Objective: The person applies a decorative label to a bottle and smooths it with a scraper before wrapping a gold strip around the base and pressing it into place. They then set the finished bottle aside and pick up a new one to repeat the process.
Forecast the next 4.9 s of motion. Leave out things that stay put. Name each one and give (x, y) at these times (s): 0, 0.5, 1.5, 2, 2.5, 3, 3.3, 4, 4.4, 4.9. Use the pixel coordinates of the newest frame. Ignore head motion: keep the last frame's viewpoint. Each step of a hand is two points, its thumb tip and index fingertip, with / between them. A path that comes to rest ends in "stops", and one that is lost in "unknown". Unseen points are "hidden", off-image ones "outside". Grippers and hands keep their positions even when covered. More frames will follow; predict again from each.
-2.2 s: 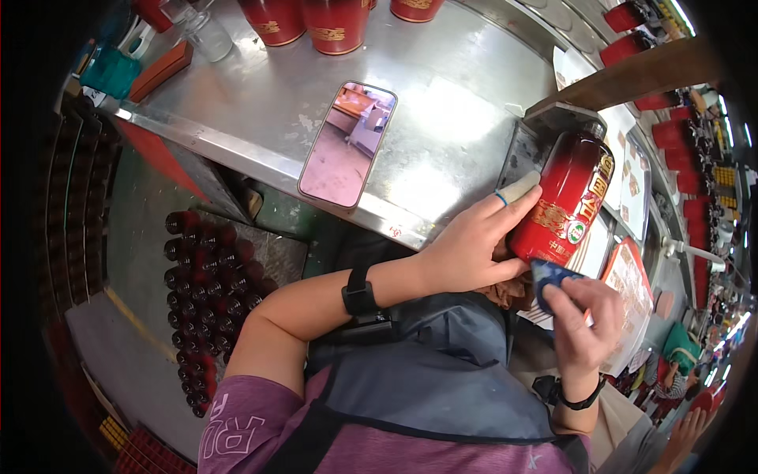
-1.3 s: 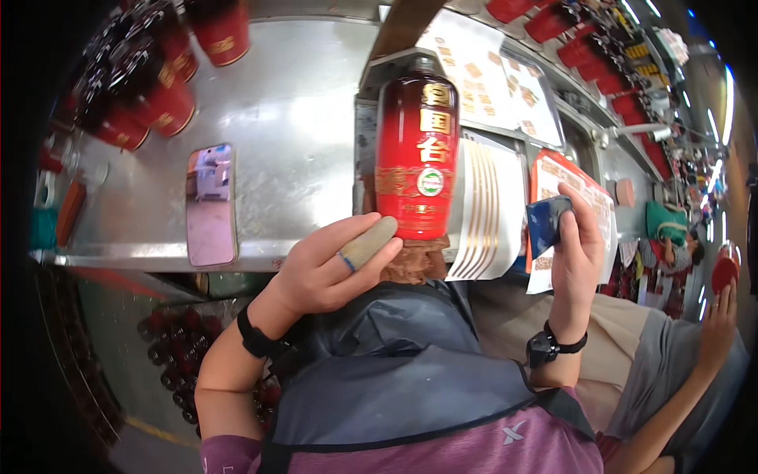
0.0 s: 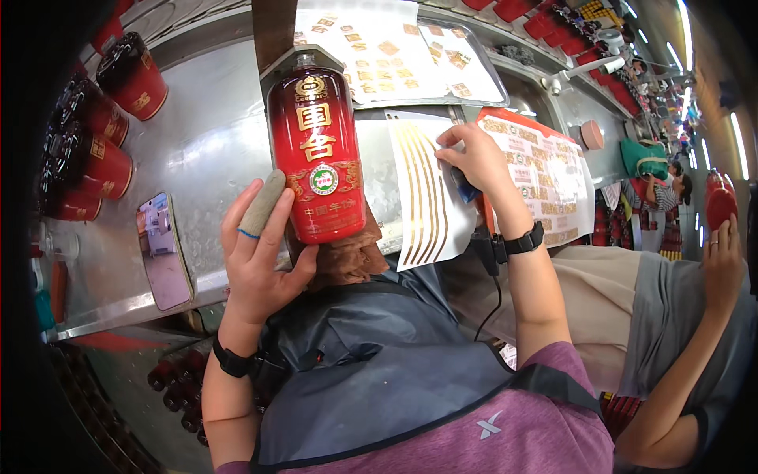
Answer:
red and black bottle with gold lettering: (316, 152) (315, 153) (311, 143) (338, 148) (321, 149) (318, 155) stops
blue scraper: (465, 187) (460, 197) hidden hidden hidden hidden hidden (423, 310) (422, 287) (421, 266)
thin gold strip: (441, 194) (439, 193) hidden hidden hidden hidden hidden (360, 295) (343, 243) (342, 230)
left hand: (303, 241)/(288, 190) (298, 248)/(288, 201) (305, 221)/(280, 167) (327, 238)/(301, 184) (325, 244)/(311, 199) (313, 321)/(308, 264) (349, 340)/(351, 274) (341, 311)/(345, 285) (312, 256)/(308, 249) (315, 242)/(301, 238)
right hand: (441, 154)/(444, 145) (446, 157)/(447, 157) (418, 232)/(400, 214) (432, 272)/(418, 265) (390, 274)/(370, 273) (386, 292)/(354, 302) (393, 302)/(352, 321) (388, 277)/(350, 284) (367, 253)/(364, 231) (365, 225)/(375, 226)

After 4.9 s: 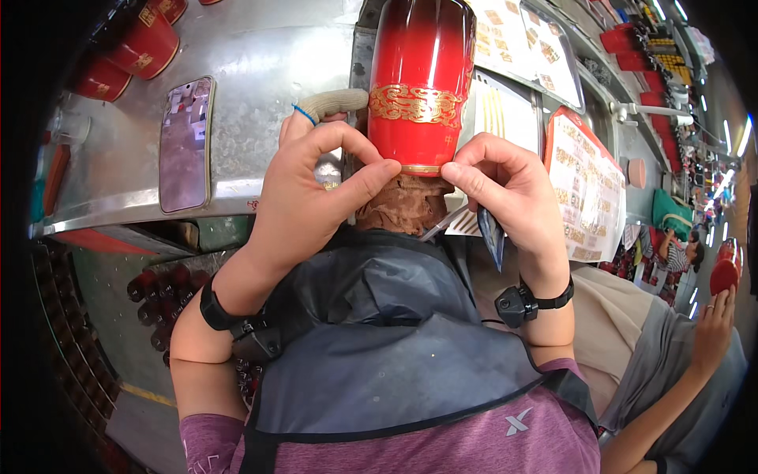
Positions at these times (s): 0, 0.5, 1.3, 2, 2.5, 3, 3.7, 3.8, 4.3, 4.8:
thin gold strip: (420, 169) (421, 170) (422, 169) (419, 170) (433, 171) (436, 172) (432, 172) stops
left hand: (386, 173)/(369, 165) (389, 171)/(371, 167) (386, 169)/(371, 169) (386, 174)/(365, 114) (400, 187)/(367, 90) (403, 170)/(371, 81) (407, 167)/(363, 81) (402, 163)/(364, 82) (395, 169)/(366, 90) (395, 169)/(367, 91)

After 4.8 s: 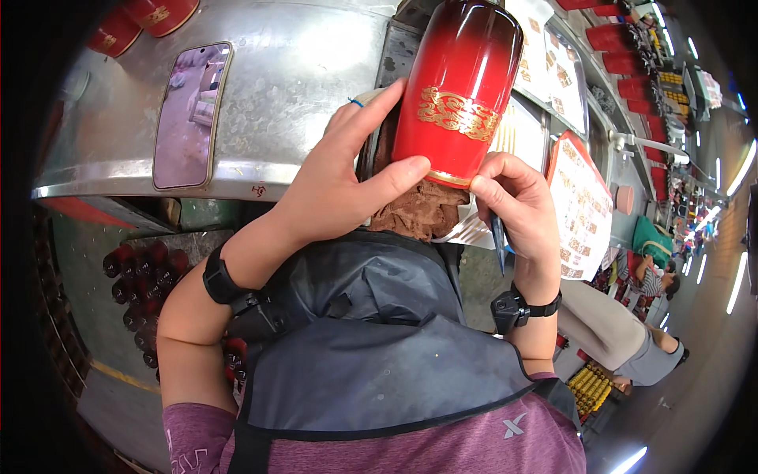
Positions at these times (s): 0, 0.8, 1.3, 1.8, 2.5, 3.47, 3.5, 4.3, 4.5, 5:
red and black bottle with gold lettering: (458, 90) (459, 90) (459, 84) (439, 80) (482, 90) (506, 92) (502, 86) (461, 83) stops
thin gold strip: (449, 180) (437, 175) (433, 176) (394, 167) (415, 166) (428, 164) (427, 163) (435, 175) (441, 178) (444, 179)
left hand: (419, 173)/(400, 89) (412, 228)/(440, 206) (364, 216)/(385, 184) (342, 204)/(357, 169) (376, 210)/(407, 184) (410, 208)/(444, 188) (408, 207)/(443, 185) (374, 203)/(405, 185) (379, 206)/(416, 194) (390, 208)/(428, 198)
right hand: (472, 180)/(475, 187) (475, 182)/(479, 190) (466, 180)/(471, 187) (427, 175)/(433, 179) (428, 169)/(433, 176) (433, 166)/(434, 175) (433, 166)/(435, 175) (459, 174)/(468, 192) (461, 177)/(465, 193) (458, 175)/(460, 190)

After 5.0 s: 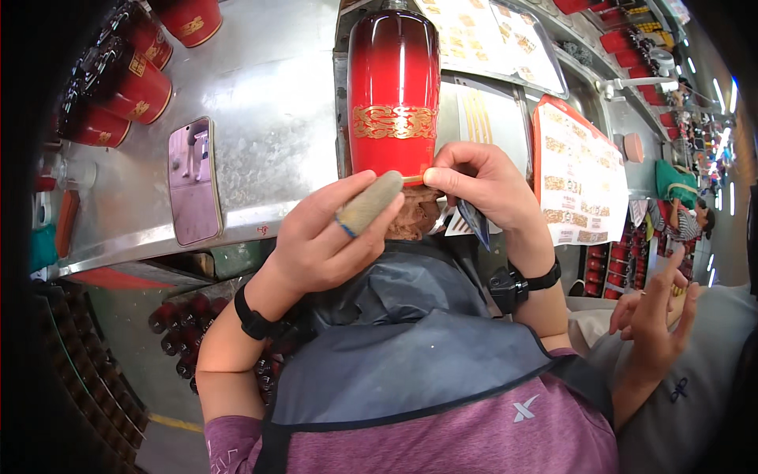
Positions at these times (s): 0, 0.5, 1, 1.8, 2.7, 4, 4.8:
thin gold strip: (412, 180) (407, 179) (406, 181) (400, 181) (404, 182) (396, 181) (404, 182)
left hand: (371, 218)/(397, 201) (389, 193)/(405, 146) (385, 183)/(390, 123) (386, 180)/(379, 119) (370, 204)/(377, 169) (389, 220)/(415, 205) (392, 184)/(370, 109)
right hand: (425, 173)/(434, 185) (432, 178)/(437, 186) (440, 180)/(444, 187) (432, 178)/(440, 184) (428, 180)/(435, 182) (425, 178)/(430, 184) (440, 184)/(449, 188)

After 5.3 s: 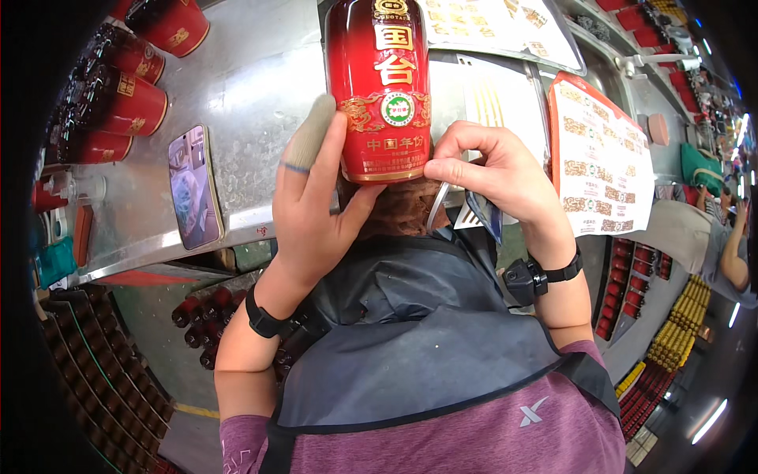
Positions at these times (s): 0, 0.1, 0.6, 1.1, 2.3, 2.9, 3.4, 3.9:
thin gold strip: (396, 177) (396, 176) (418, 174) (427, 167) (403, 177) stops
left hand: (370, 177)/(346, 119) (363, 198)/(359, 158) (384, 221)/(407, 201) (397, 227)/(418, 210) (387, 176)/(387, 108) (390, 179)/(356, 102) (385, 181)/(353, 107) (365, 214)/(385, 191)

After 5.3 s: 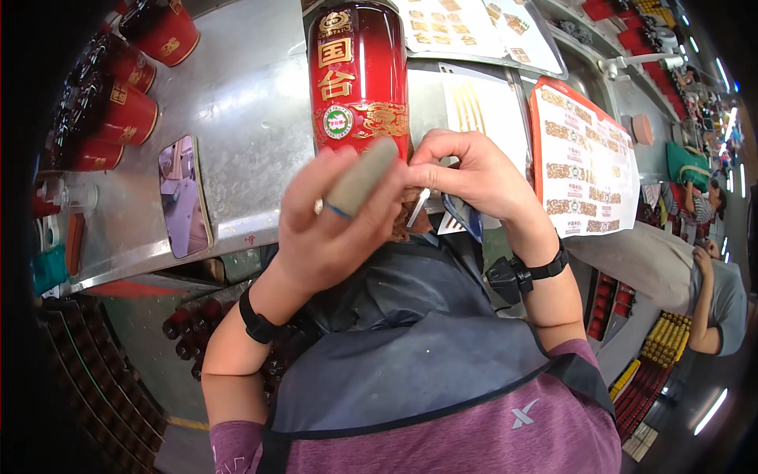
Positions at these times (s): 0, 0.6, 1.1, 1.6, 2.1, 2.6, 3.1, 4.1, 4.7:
red and black bottle with gold lettering: (359, 90) (362, 95) (361, 97) (344, 95) (350, 89) (343, 100) (365, 85) (363, 94) (340, 96)
blue scraper: (463, 216) (481, 221) (468, 212) (456, 224) (456, 217) (464, 208) (472, 197) (467, 214) hidden
thin gold strip: hidden (387, 180) (383, 181) (361, 183) (372, 178) hidden hidden (388, 180) (330, 175)
left hand: (382, 204)/(402, 175) (371, 181)/(344, 113) (352, 213)/(352, 176) (342, 224)/(354, 197) (353, 217)/(376, 193) (369, 226)/(392, 206) (392, 220)/(408, 197) (373, 223)/(403, 206) (333, 167)/(316, 115)
right hand: (407, 178)/(415, 182) (423, 180)/(429, 183) (411, 173)/(418, 178) (384, 183)/(396, 179) (389, 179)/(400, 178) (390, 181)/(398, 184) (424, 166)/(427, 168) (409, 172)/(415, 181) (364, 174)/(380, 172)

